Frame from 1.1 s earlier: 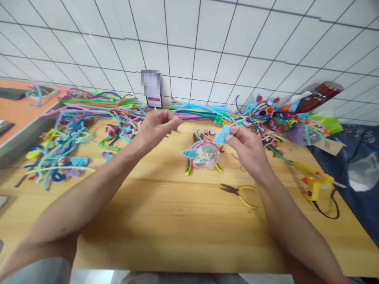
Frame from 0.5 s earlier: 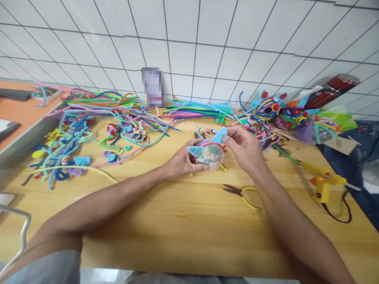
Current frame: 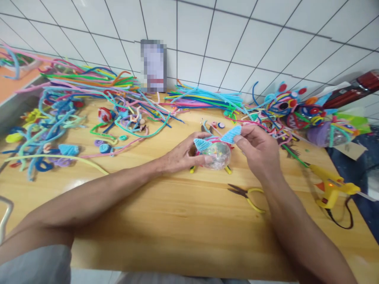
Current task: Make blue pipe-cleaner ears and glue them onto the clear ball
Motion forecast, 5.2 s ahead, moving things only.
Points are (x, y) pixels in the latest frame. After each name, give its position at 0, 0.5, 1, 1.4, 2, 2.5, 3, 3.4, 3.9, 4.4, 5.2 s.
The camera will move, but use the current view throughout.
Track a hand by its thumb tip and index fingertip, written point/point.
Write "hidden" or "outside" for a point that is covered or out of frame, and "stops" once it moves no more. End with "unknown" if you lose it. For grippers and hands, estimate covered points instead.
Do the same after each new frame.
left hand: (212, 161)/(212, 138) (207, 146)/(209, 141) (210, 147)/(212, 143) (210, 147)/(212, 143) (211, 148)/(213, 143) (210, 148)/(213, 141) (210, 148)/(213, 143) (209, 148)/(213, 142) (210, 152)/(213, 143) stops
right hand: (232, 137)/(233, 137) (233, 136)/(235, 136) (233, 140)/(233, 138) (231, 141)/(232, 140) (230, 143)/(232, 141) (230, 143)/(231, 143) (232, 144)/(231, 143) stops

